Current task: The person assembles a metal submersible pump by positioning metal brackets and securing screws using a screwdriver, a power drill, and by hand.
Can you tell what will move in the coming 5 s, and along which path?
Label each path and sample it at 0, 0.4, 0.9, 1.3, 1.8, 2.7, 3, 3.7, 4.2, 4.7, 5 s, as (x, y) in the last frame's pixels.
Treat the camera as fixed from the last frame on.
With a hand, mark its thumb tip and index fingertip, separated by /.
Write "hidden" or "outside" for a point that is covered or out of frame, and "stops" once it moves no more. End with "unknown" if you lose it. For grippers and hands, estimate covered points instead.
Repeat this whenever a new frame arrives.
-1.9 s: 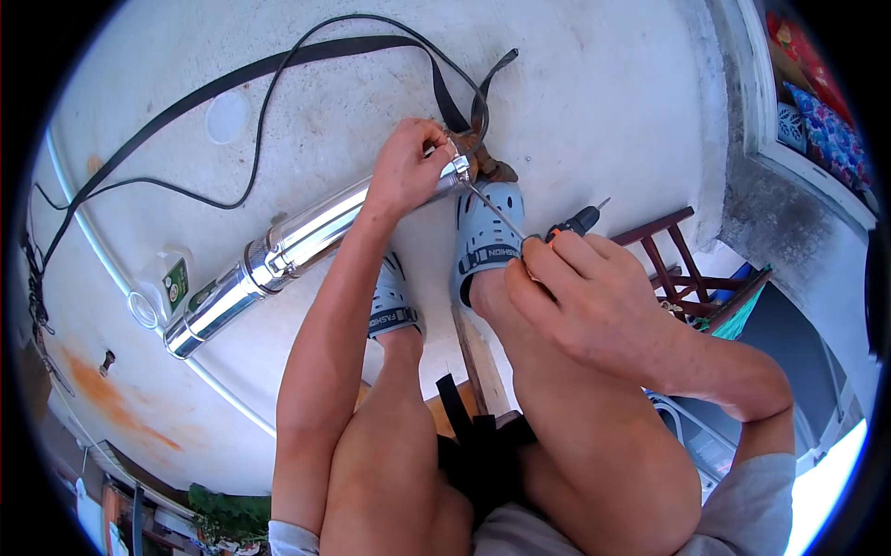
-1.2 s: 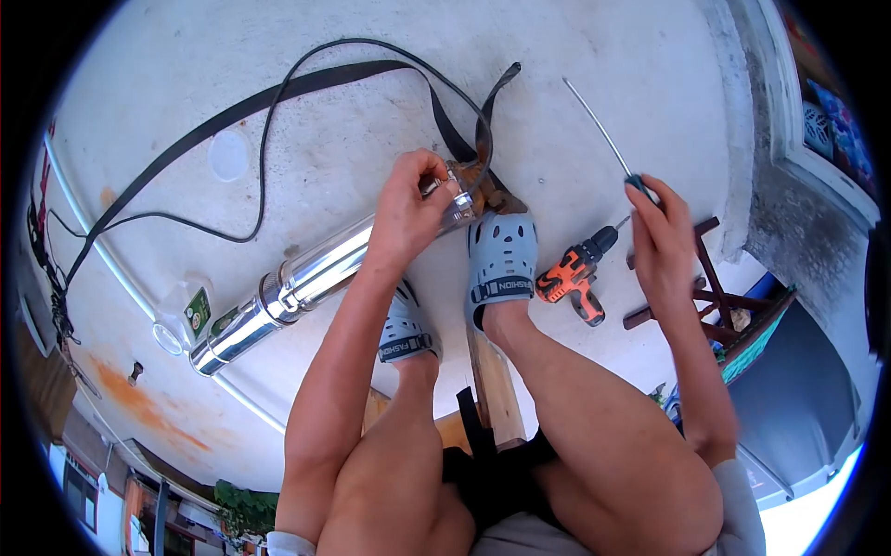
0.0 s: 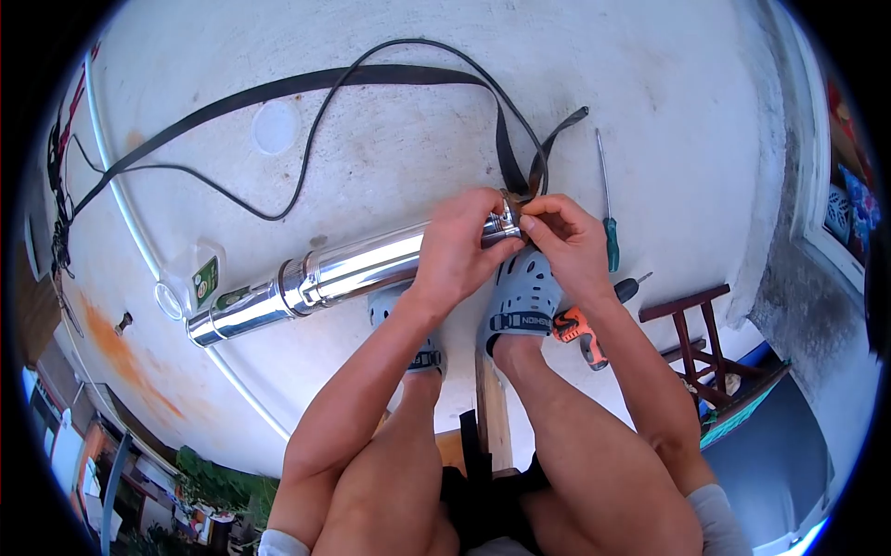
small silver screw: (521, 215) (508, 224) (510, 223) (510, 232) (507, 233) (508, 230) (506, 229) (505, 232) (512, 232) (525, 193) hidden
left hand: (512, 244)/(502, 212) (512, 250)/(500, 223) (498, 223)/(489, 207) (499, 231)/(486, 200) (503, 237)/(492, 205) (498, 234)/(488, 200) (497, 234)/(488, 199) (495, 234)/(489, 196) (499, 233)/(490, 198) (497, 234)/(490, 214) (496, 234)/(492, 213)
right hand: (526, 223)/(525, 214) (516, 230)/(516, 224) (515, 231)/(519, 226) (518, 243)/(521, 238) (517, 242)/(515, 231) (517, 235)/(517, 224) (514, 235)/(514, 225) (511, 237)/(512, 231) (516, 234)/(518, 231) (528, 198)/(526, 189) (476, 169)/(467, 162)

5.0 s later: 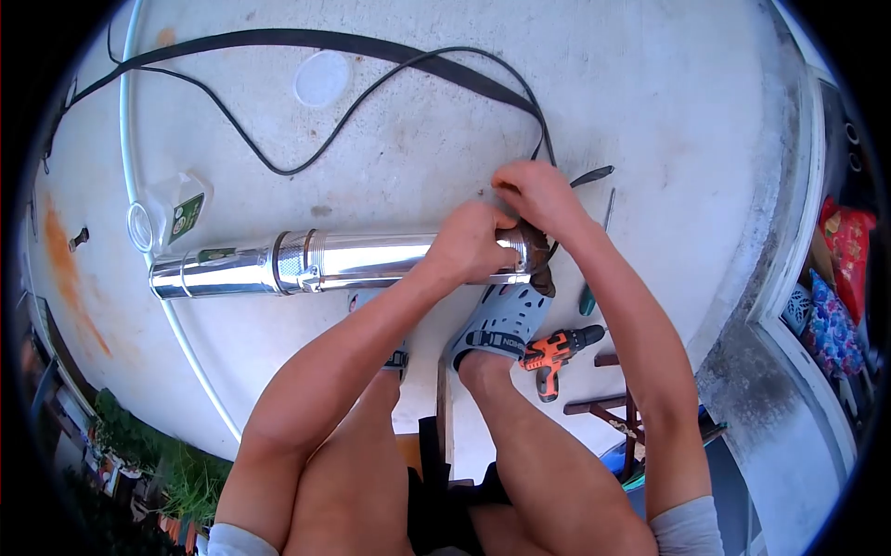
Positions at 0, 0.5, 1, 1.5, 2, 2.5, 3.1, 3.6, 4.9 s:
right hand: (506, 193)/(499, 184) (485, 200)/(483, 195) (545, 221)/(542, 212) (535, 264)/(533, 254) (530, 265)/(530, 259) (526, 271)/(528, 262) (533, 279)/(523, 266) (535, 281)/(520, 264) (542, 278)/(537, 257)

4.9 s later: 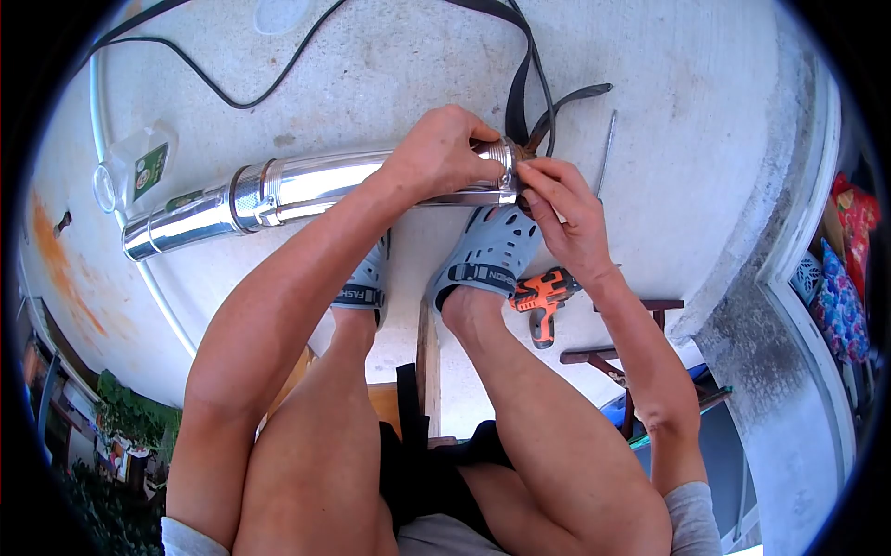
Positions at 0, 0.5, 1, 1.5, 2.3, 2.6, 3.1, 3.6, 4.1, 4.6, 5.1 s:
orange and black cordless drill: (544, 292) (544, 292) (574, 316) (669, 289) (612, 258) (613, 256) (613, 266) (611, 270) (592, 286) (605, 288) (602, 285)
right hand: (532, 198)/(524, 171) (560, 309)/(585, 294) (511, 260)/(506, 244) (642, 334)/(645, 312) (599, 315)/(593, 287) (600, 312)/(594, 285) (601, 322)/(601, 293) (601, 326)/(602, 286) (622, 289)/(608, 232) (615, 313)/(607, 245) (615, 313)/(607, 248)

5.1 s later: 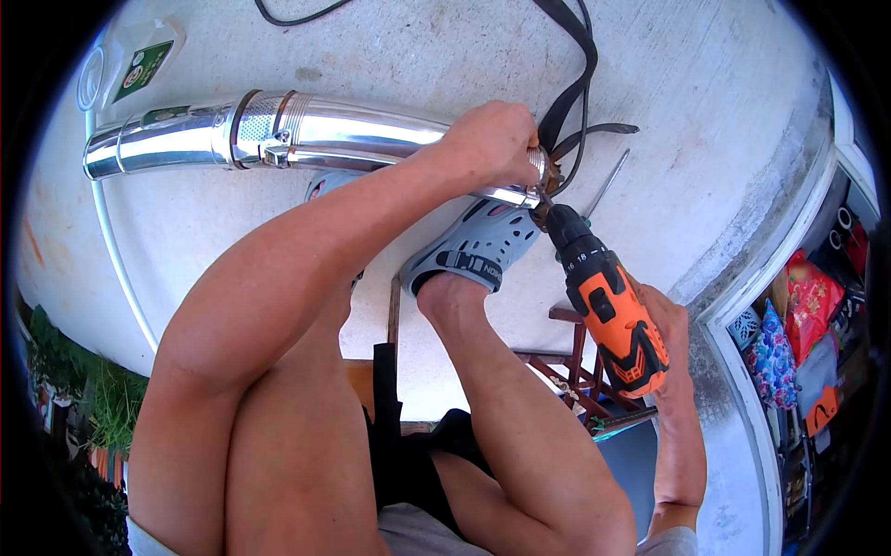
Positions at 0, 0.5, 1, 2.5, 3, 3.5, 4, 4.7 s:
stainless steel submersible pump: (323, 133) (323, 133) (324, 133) (321, 132) (321, 133) (322, 133) (321, 134) (373, 141)
orange and black cordless drill: (610, 303) (609, 303) (633, 288) (641, 259) (639, 259) (641, 259) (640, 262) (579, 290)
left hand: (525, 175)/(522, 144) (524, 173)/(522, 146) (525, 172)/(526, 147) (526, 172)/(516, 159) (526, 172)/(518, 159) (528, 173)/(517, 159) (523, 172)/(523, 151) (486, 211)/(545, 143)
right hand: (608, 327)/(617, 272) (601, 327)/(608, 284) (609, 333)/(615, 304) (617, 319)/(633, 282) (616, 315)/(632, 280) (621, 314)/(630, 278) (629, 322)/(634, 279) (561, 300)/(593, 296)

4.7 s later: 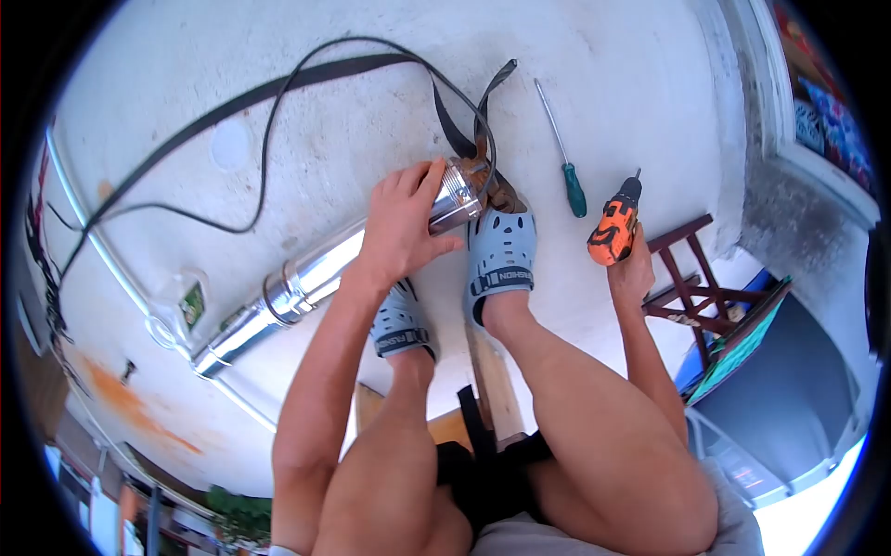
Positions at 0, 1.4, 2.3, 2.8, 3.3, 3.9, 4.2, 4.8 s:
stainless steel submersible pump: (331, 267) (311, 278) (300, 287) (302, 285) (320, 272) (320, 273) (322, 273) (307, 287)
orange and black cordless drill: (615, 227) (590, 247) stops
left hand: (451, 241)/(439, 160) (280, 342)/(259, 279) (290, 317)/(255, 297) (299, 332)/(256, 285) (305, 328)/(280, 278) (308, 319)/(272, 296) (312, 319)/(272, 297) (304, 323)/(265, 297)
right hand: (613, 246)/(638, 221) (473, 135)/(493, 146) (458, 99)/(455, 108) (455, 119)/(450, 110) (459, 133)/(467, 147) (472, 136)/(453, 123) (474, 138)/(455, 122) (391, 89)/(384, 77)

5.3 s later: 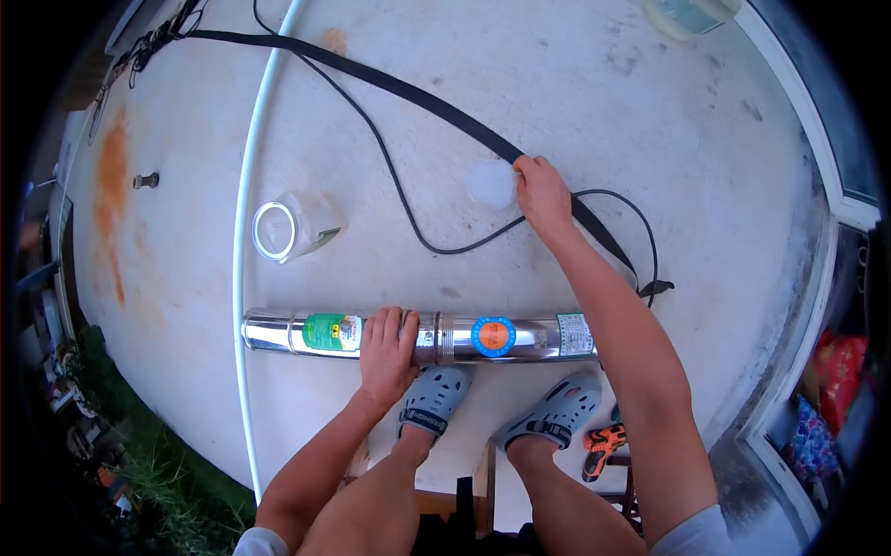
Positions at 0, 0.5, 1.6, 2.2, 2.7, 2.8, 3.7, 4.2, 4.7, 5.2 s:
stainless steel submersible pump: (443, 336) (439, 338) (487, 338) (476, 337) (472, 337) (474, 337) (486, 339) (473, 336) (459, 338) (454, 338)
orange and black cordless drill: (604, 442) (604, 442) (604, 442) (604, 442) (604, 442) (604, 442) (608, 438) (636, 451) (710, 349) (668, 310)
left hand: (408, 359)/(414, 315) (408, 360)/(415, 314) (489, 336)/(492, 301) (586, 345)/(597, 317) (589, 346)/(597, 319) (593, 345)/(598, 320) (601, 331)/(601, 323) (600, 332)/(601, 323) (598, 348)/(614, 315) (594, 351)/(613, 324)
right hand: (521, 181)/(518, 172) (540, 194)/(540, 192) (621, 333)/(621, 326) (608, 333)/(608, 326) (607, 335)/(605, 325) (608, 336)/(605, 324) (593, 460)/(618, 449) (619, 454)/(634, 445) (706, 385)/(704, 373) (674, 347)/(673, 337)

